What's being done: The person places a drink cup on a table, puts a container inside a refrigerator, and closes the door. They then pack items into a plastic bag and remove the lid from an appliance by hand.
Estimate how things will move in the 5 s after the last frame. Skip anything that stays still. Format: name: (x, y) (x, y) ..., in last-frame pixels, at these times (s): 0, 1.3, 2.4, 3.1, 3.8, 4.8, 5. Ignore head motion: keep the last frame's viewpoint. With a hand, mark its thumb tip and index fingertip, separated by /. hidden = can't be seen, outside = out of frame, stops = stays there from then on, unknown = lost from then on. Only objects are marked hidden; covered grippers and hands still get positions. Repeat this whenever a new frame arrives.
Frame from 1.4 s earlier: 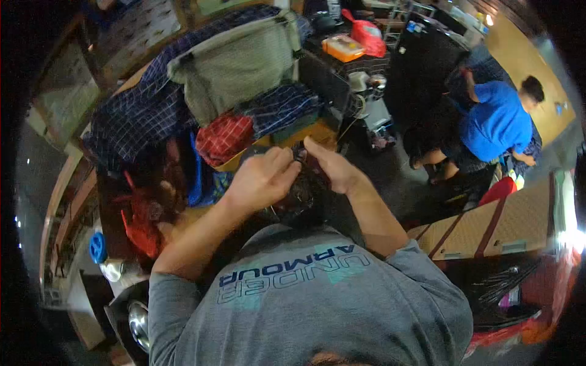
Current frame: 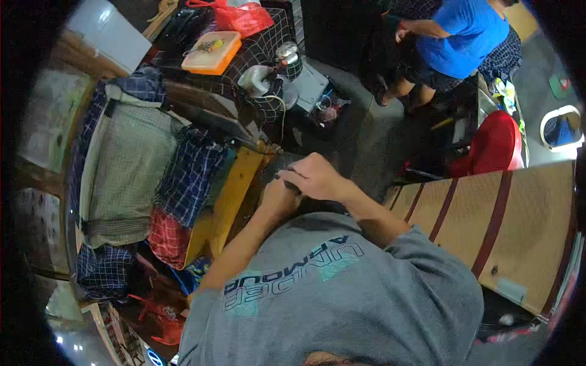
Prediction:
black plastic bag: (291, 188) (304, 184) (303, 201) (307, 186) (329, 114) (262, 253) (259, 273)
gray plastic bin with black rim and handle: (309, 89) (307, 83) (322, 78) (340, 73) (393, 68) (352, 87) (345, 95)
left hand: (305, 193)/(295, 182) (309, 194)/(302, 196) (304, 210)/(298, 209) (306, 197)/(302, 193) (327, 122)/(318, 129) (272, 254)/(275, 259) (269, 275)/(272, 279)
right hand: (283, 169)/(293, 174) (313, 118)/(313, 112) (323, 109)/(322, 103) (349, 106)/(353, 101) (388, 97)/(391, 96) (349, 111)/(351, 106) (341, 119)/(343, 113)

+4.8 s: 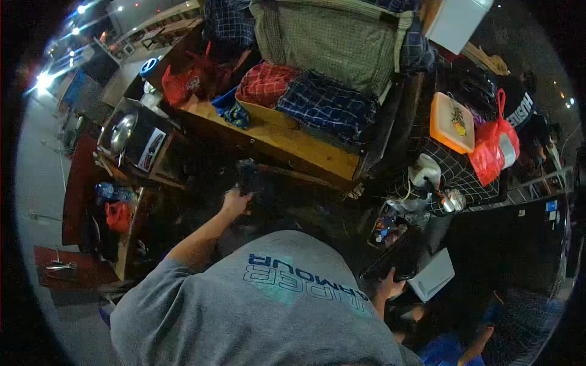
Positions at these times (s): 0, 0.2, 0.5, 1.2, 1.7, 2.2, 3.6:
black plastic bag: (252, 181) (232, 178) (250, 160) (270, 185) (305, 209) (339, 230) (418, 339)
gray plastic bin with black rim and handle: (418, 268) (409, 262) (390, 262) (361, 279) (363, 304) (383, 365) hidden
left hand: (251, 192)/(247, 195) (230, 188)/(226, 190) (241, 161)/(236, 159) (265, 183)/(258, 178) (293, 201)/(291, 190) (327, 222)/(333, 218) (414, 338)/(418, 333)
right hand: (394, 266)/(399, 268) (385, 260)/(392, 261) (356, 257)/(362, 262) (324, 281)/(331, 289) (318, 302)/(327, 310) (328, 355)/outside unknown

